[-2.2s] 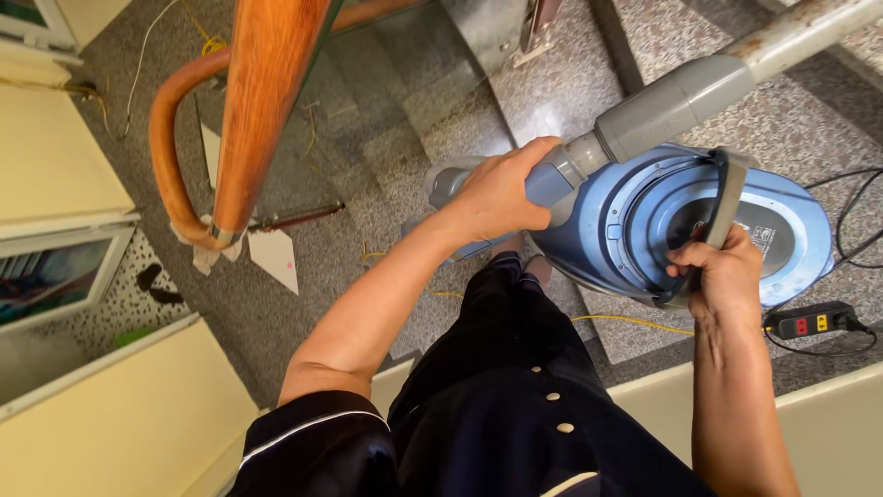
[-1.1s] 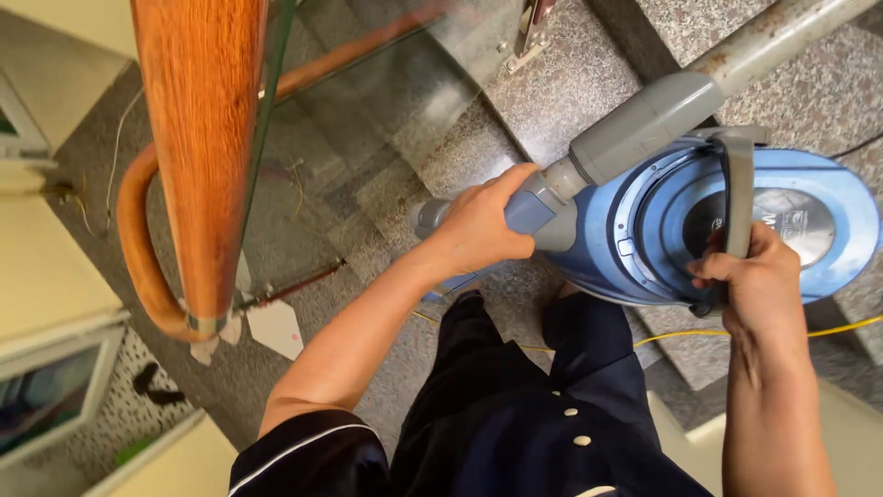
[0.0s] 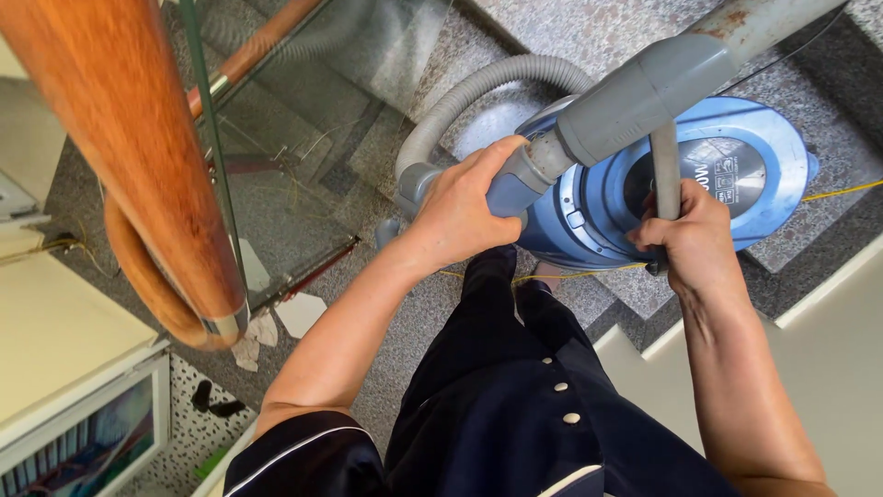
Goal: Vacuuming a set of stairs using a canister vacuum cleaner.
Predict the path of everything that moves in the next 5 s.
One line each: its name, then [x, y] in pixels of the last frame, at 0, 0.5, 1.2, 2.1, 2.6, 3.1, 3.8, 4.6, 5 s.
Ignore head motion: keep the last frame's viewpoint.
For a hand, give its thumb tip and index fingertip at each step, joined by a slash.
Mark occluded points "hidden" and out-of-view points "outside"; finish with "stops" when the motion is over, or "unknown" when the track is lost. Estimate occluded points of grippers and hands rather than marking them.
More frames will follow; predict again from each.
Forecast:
blue canister vacuum cleaner: [660, 186] [664, 252] [589, 281] [461, 342] [463, 345] [478, 353] [445, 345] [409, 370] [413, 359]
metal vacuum wand with blue handle and hose: [642, 97] [626, 230] [514, 286] [394, 356] [387, 358] [389, 384] [371, 380] [354, 378] [356, 372]
left hand: [514, 219]/[519, 135] [525, 333]/[517, 264] [466, 370]/[449, 314] [363, 399]/[352, 359] [366, 413]/[355, 372] [376, 442]/[357, 403] [355, 423]/[344, 393] [338, 422]/[326, 392] [340, 416]/[332, 386]
right hand: [638, 232]/[649, 203] [653, 283]/[662, 259] [586, 307]/[590, 290] [464, 360]/[465, 345] [462, 366]/[463, 350] [477, 369]/[476, 354] [442, 363]/[443, 350] [407, 387]/[408, 378] [411, 380]/[410, 369]

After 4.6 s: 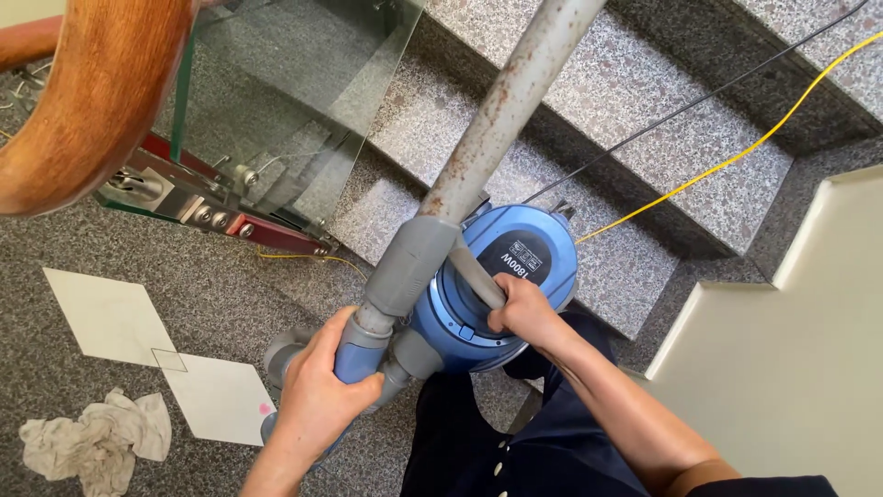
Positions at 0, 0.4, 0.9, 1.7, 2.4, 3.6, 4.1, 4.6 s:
blue canister vacuum cleaner: [494, 287] [497, 275] [512, 268] [512, 225] [529, 177] [521, 188] [514, 188] [504, 184]
metal vacuum wand with blue handle and hose: [414, 262] [413, 260] [403, 248] [400, 227] [478, 146] [505, 175] [524, 177] [554, 125]
left hand: [377, 376]/[349, 305] [378, 367]/[357, 302] [369, 348]/[349, 288] [372, 327]/[348, 270] [443, 235]/[421, 187] [468, 281]/[447, 219] [485, 280]/[466, 221] [522, 217]/[506, 171]
right hand: [493, 322]/[491, 305] [493, 314]/[489, 294] [495, 299]/[497, 279] [498, 224]/[503, 207] [540, 143]/[546, 133] [543, 164]/[557, 159] [534, 167]/[556, 160] [539, 165]/[559, 150]

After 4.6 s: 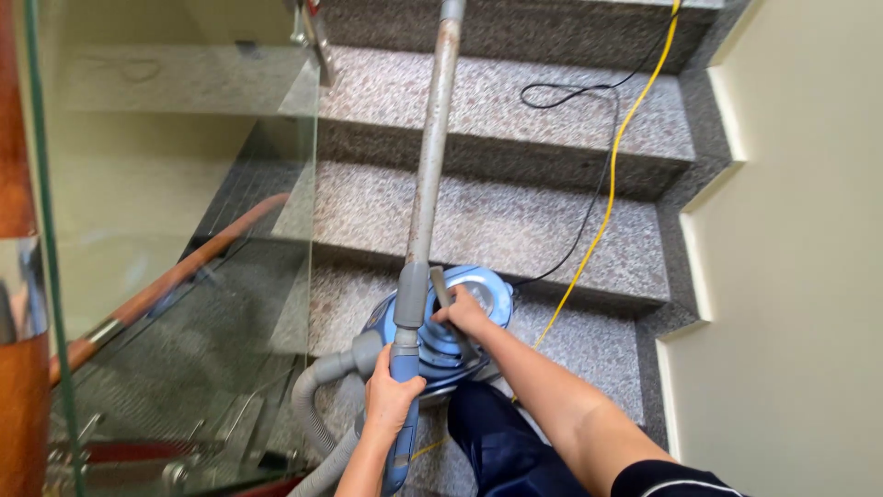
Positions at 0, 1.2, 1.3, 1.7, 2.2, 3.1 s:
blue canister vacuum cleaner: [441, 329] [446, 310] stops
metal vacuum wand with blue handle and hose: [413, 293] [437, 228] [436, 234] [422, 277] [428, 254] [440, 200]
yellow and black power cords with power strip: [617, 145] [617, 145] [617, 145] [617, 145] [632, 95] [652, 44]
left hand: [421, 379]/[396, 344] [449, 288]/[428, 268] [450, 293]/[425, 273] [438, 325]/[415, 306] unknown
right hand: [434, 317]/[447, 295] [615, 112]/[643, 110] [617, 104]/[651, 96] [650, 46]/[690, 47] [659, 13]/[656, 18] outside

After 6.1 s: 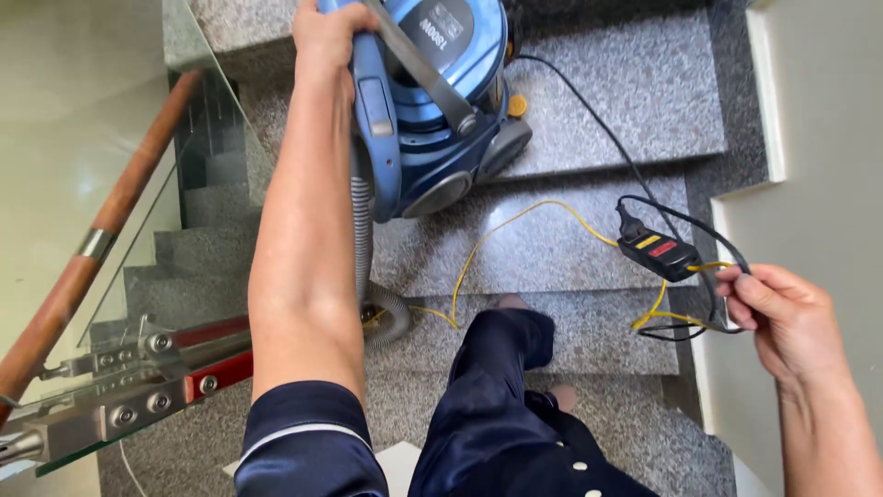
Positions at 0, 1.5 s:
metal vacuum wand with blue handle and hose: [362, 55] [420, 80]
yellow and black power cords with power strip: [662, 254] [606, 220]
left hand: [369, 14]/outside [435, 37]/[409, 9]
right hand: [741, 278]/[726, 276] [631, 254]/[622, 253]

